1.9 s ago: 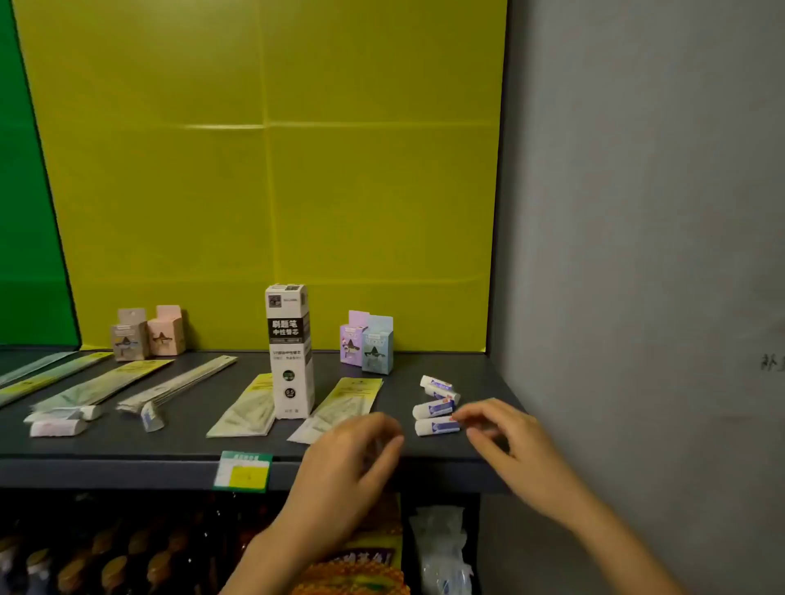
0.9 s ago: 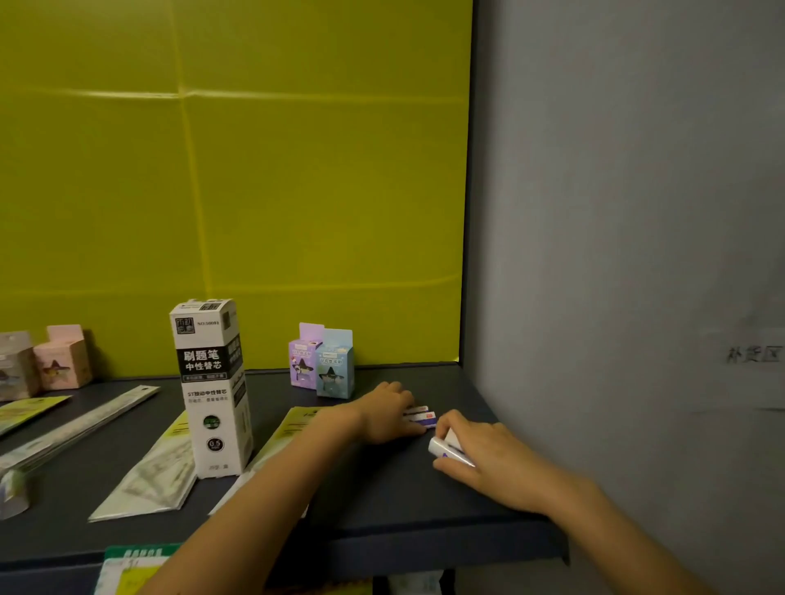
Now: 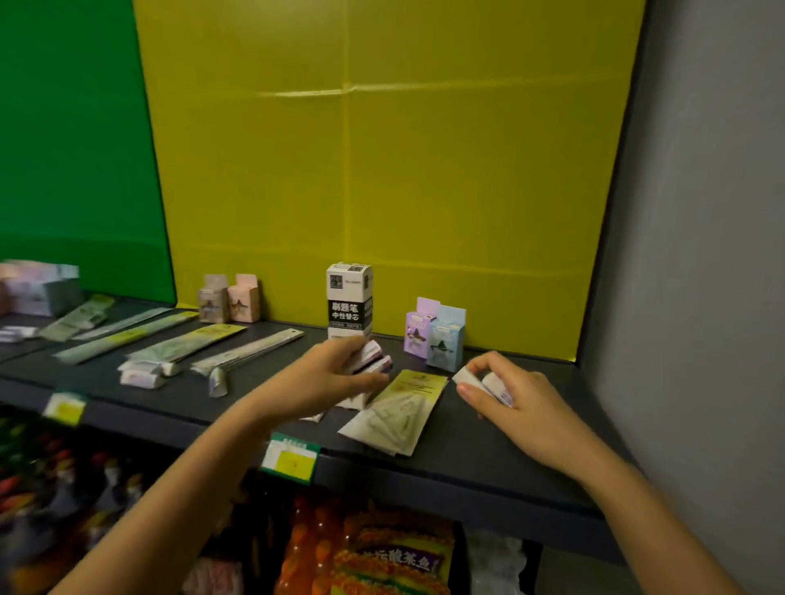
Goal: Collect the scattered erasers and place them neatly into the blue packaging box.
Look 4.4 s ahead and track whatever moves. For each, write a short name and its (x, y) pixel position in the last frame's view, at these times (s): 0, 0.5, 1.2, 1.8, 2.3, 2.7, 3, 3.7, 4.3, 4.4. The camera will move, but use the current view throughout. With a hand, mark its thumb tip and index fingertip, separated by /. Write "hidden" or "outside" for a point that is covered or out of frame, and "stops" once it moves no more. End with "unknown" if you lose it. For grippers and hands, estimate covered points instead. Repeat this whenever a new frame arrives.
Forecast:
pair of white and blue erasers: (483, 385) (184, 405) outside outside outside outside outside outside outside outside
pair of white and blue erasers: (370, 361) outside outside outside outside outside outside outside outside outside
left hand: (391, 374)/(384, 368) outside outside outside outside outside outside outside outside outside
right hand: (458, 381)/(460, 379) (141, 410)/(159, 405) outside outside outside outside outside outside outside outside

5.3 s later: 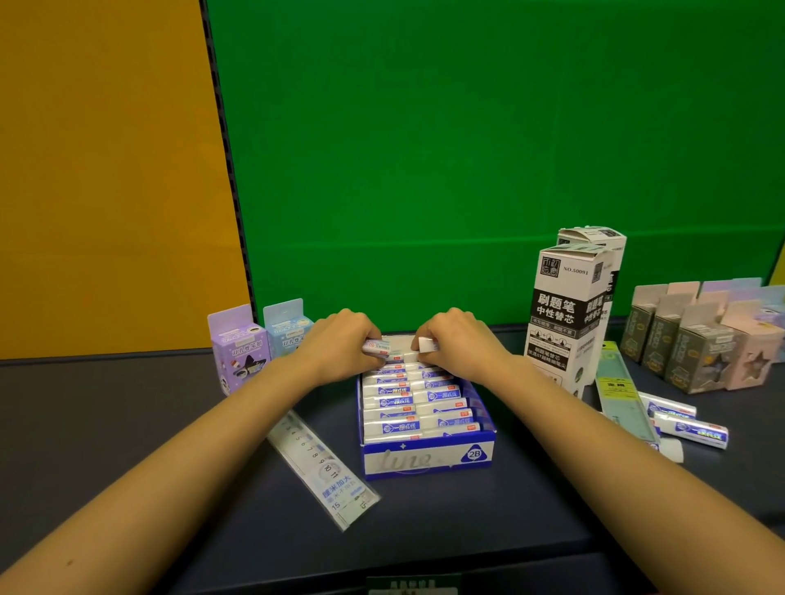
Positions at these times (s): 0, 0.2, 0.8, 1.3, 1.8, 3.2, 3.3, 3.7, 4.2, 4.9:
pair of white and blue erasers: (379, 350) (376, 346) (385, 346) (386, 357) (393, 364) hidden hidden hidden hidden hidden
pair of white and blue erasers: (682, 421) (682, 421) (682, 421) (682, 421) (682, 421) (682, 421) (682, 421) (671, 418) (686, 421) (712, 417)
left hand: (386, 354)/(373, 357) (385, 347)/(376, 342) (387, 345)/(379, 347) (396, 351)/(389, 338) (396, 354)/(395, 345) (577, 413)/(547, 415) (628, 431)/(602, 424) (659, 460)/(617, 429) (690, 456)/(637, 412) (688, 466)/(656, 453)
right hand: (418, 351)/(411, 341) (414, 350)/(414, 341) (420, 358)/(405, 338) (430, 355)/(412, 349) (440, 355)/(418, 351) (662, 393)/(618, 378) (704, 404)/(660, 365) (681, 430)/(648, 384) (696, 443)/(680, 413) (720, 439)/(713, 416)

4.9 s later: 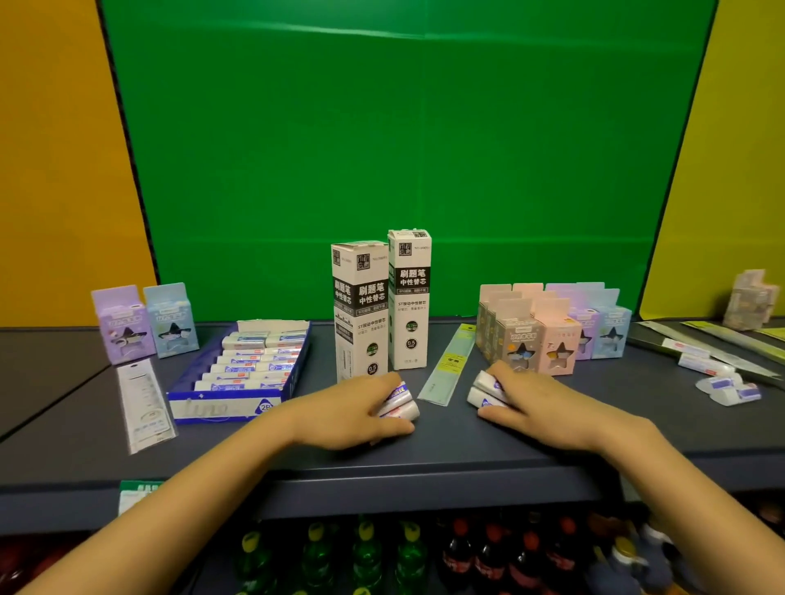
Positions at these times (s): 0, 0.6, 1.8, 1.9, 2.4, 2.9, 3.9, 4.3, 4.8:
pair of white and blue erasers: (399, 404) (190, 341) (217, 317) (214, 313) (197, 304) (192, 307) (209, 317) (209, 323) (216, 340)
pair of white and blue erasers: (488, 391) (310, 349) (284, 340) (282, 340) (243, 337) (239, 345) hidden hidden hidden
left hand: (420, 420)/(398, 410) (209, 339)/(218, 337) (228, 320)/(229, 314) (225, 319)/(224, 314) (208, 305)/(212, 299) (203, 307)/(206, 299) (221, 322)/(232, 313) (218, 323)/(228, 326) (225, 341)/(235, 326)
right hand: (475, 406)/(486, 390) (297, 359)/(313, 369) (270, 343)/(269, 329) (269, 343)/(269, 332) (235, 334)/(239, 329) (232, 345)/(232, 335) (233, 320)/(237, 311) (268, 341)/(268, 330) (280, 350)/(270, 343)

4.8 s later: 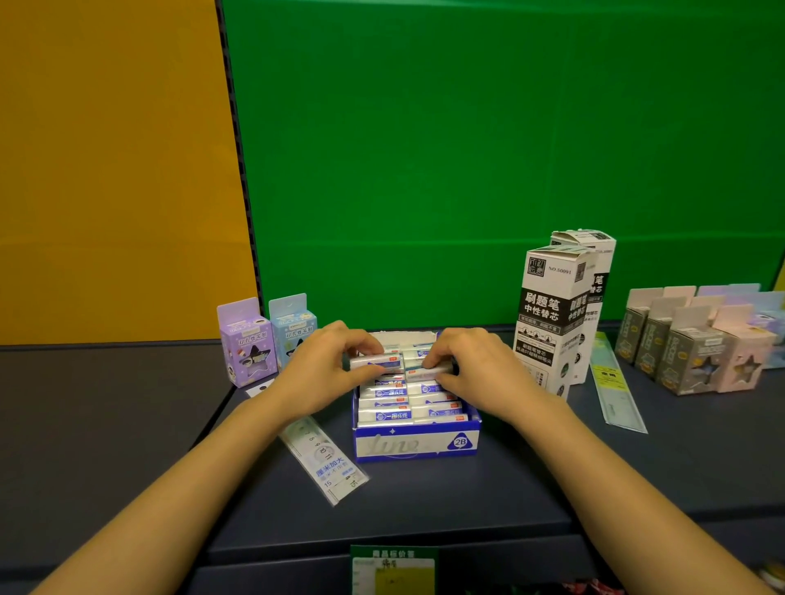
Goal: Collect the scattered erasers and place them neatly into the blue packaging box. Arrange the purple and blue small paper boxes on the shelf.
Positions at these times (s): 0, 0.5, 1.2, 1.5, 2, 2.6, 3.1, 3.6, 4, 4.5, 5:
pair of white and blue erasers: (377, 362) (382, 373) (389, 378) (386, 380) hidden hidden hidden hidden hidden hidden hidden
small purple paper box: (248, 346) (248, 346) (248, 346) (248, 346) (248, 346) (221, 319) (373, 323) outside outside outside outside
small light blue paper box: (293, 330) (293, 330) (293, 330) (293, 330) (293, 330) (264, 311) (530, 329) outside outside outside outside
left hand: (384, 362)/(386, 344) (393, 375)/(394, 358) (386, 371)/(392, 371) (372, 358)/(374, 353) (253, 355)/(199, 306) (231, 331)/(227, 305) (384, 346)/(379, 298) outside outside outside outside
right hand: (436, 370)/(420, 362) (432, 367)/(421, 366) (434, 366)/(419, 364) (435, 363)/(415, 364) (308, 339)/(323, 282) (280, 312)/(296, 275) (516, 301)/(518, 258) outside outside outside outside

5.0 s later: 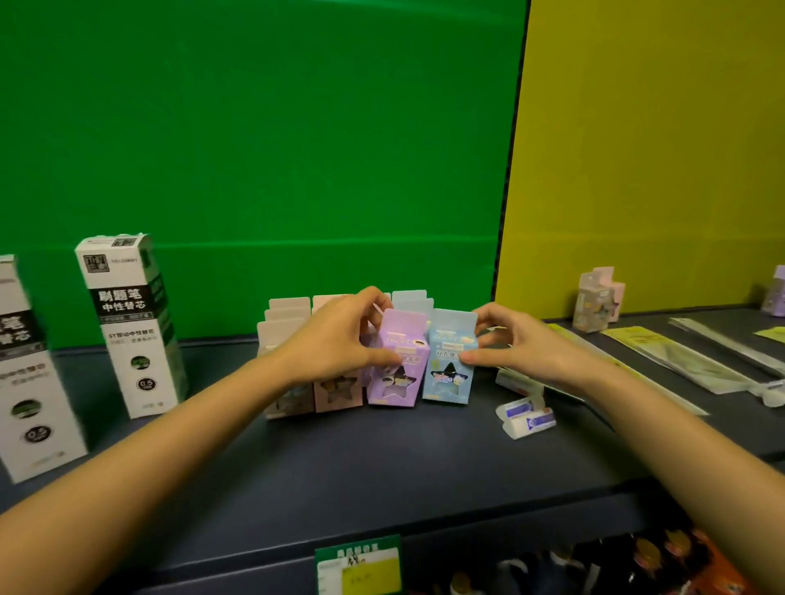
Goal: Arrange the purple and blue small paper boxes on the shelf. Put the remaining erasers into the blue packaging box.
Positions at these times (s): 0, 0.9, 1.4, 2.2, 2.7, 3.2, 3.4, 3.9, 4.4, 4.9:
small purple paper box: (399, 361) (389, 362) (385, 353) stops
small light blue paper box: (450, 359) (434, 358) (433, 343) (433, 343) (433, 343) (433, 343) (433, 343) (433, 343) (433, 343) hidden
white and blue eraser: (518, 384) (518, 384) (518, 384) (521, 386) (519, 390) (489, 359) (445, 373) (199, 509) hidden outside
pair of white and blue erasers: (525, 417) (525, 417) (525, 417) (546, 425) (545, 341) (522, 349) (514, 341) (435, 383) outside outside
white and blue eraser: hidden hidden (510, 362) (510, 362) (510, 362) (509, 358) (497, 348) (399, 401) outside outside
left hand: (405, 359)/(393, 315) (391, 347)/(380, 307) (483, 371)/(471, 366) (522, 390)/(513, 375) (514, 398)/(505, 391) (489, 369)/(476, 374) (450, 379)/(435, 397) (230, 497)/(209, 517) unknown
right hand: (457, 354)/(461, 327) (441, 348)/(444, 318) (537, 427)/(501, 386) (546, 434)/(536, 412) (541, 359)/(533, 335) (506, 366)/(527, 357) (504, 355)/(509, 344) (409, 427)/(417, 403) outside outside

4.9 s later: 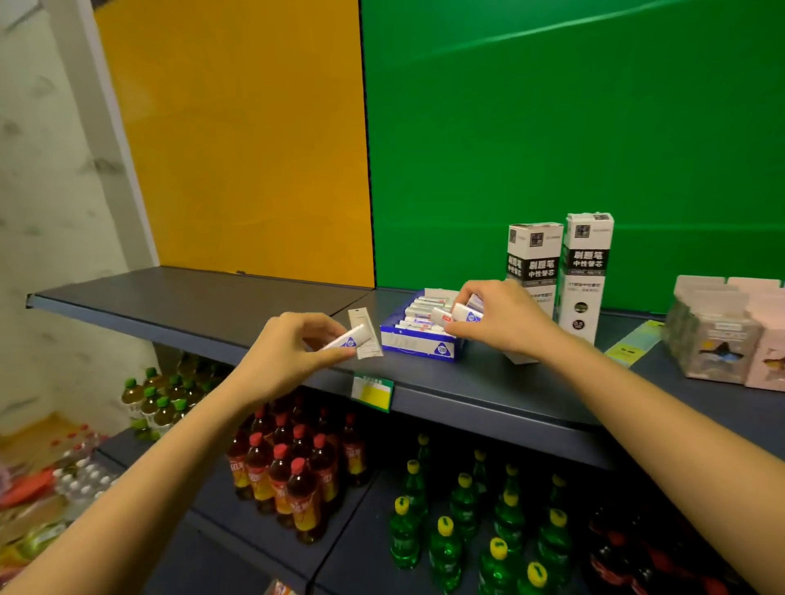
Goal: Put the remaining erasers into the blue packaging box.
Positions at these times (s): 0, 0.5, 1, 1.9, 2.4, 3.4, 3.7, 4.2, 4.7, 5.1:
white and blue eraser: (348, 340) (391, 298) (407, 310) (412, 315) (413, 312) hidden hidden hidden hidden hidden
pair of white and blue erasers: (469, 310) (454, 296) (456, 310) (455, 314) (458, 314) (438, 287) (439, 300) (442, 318) stops
left hand: (357, 348)/(355, 340) (398, 305)/(402, 294) (416, 317)/(420, 309) (417, 312)/(424, 306) (414, 313)/(422, 312) (417, 284)/(416, 288) (398, 292)/(396, 292) (403, 310)/(404, 302) (407, 317)/(414, 310) (408, 317)/(418, 310)
right hand: (441, 326)/(454, 313) (434, 306)/(443, 296) (438, 315)/(446, 305) (437, 320)/(444, 314) (445, 318)/(448, 310) (414, 285)/(436, 286) (431, 297)/(429, 297) (435, 324)/(432, 308) (439, 324)/(431, 317) (439, 325)/(432, 318)

